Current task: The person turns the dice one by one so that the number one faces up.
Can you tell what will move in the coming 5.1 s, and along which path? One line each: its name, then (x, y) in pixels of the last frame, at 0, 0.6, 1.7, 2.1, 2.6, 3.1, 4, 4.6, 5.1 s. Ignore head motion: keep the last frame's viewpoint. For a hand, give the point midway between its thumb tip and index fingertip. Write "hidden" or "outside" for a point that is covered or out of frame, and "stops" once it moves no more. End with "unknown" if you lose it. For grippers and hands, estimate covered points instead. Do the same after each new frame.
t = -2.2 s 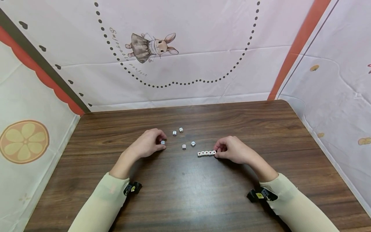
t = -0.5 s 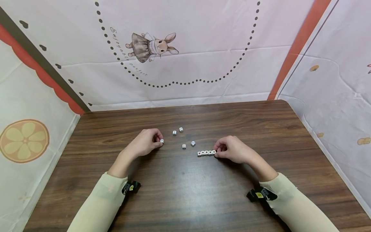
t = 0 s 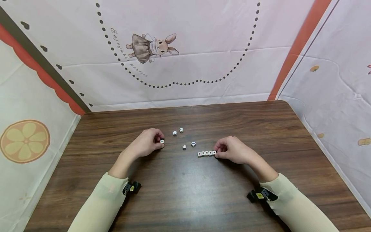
small white die: (162, 142) (163, 141) (162, 143) (162, 143) (163, 143) (171, 149) (189, 154) (194, 153) (196, 153)
left hand: (160, 143) (161, 143) (158, 145) (158, 145) (159, 145) (167, 151) (186, 157) (192, 155) (193, 155)

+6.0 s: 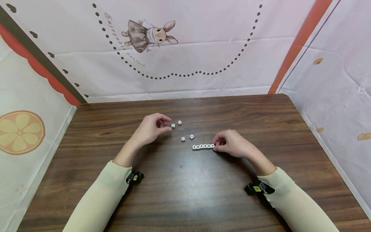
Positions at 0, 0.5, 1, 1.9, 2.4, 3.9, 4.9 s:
small white die: (173, 126) (173, 126) (173, 126) (165, 131) (163, 131) stops
left hand: (169, 125) (170, 125) (171, 127) (162, 132) stops

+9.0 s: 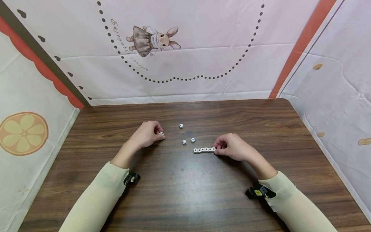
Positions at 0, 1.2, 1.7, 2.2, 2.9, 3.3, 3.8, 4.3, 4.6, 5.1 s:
small white die: (161, 133) (162, 136) (162, 136) (163, 136) (168, 139) (173, 142) (183, 150) (190, 151) stops
left hand: (160, 136) (160, 137) (160, 137) (159, 138) (164, 141) (170, 144) (180, 151) (187, 153) stops

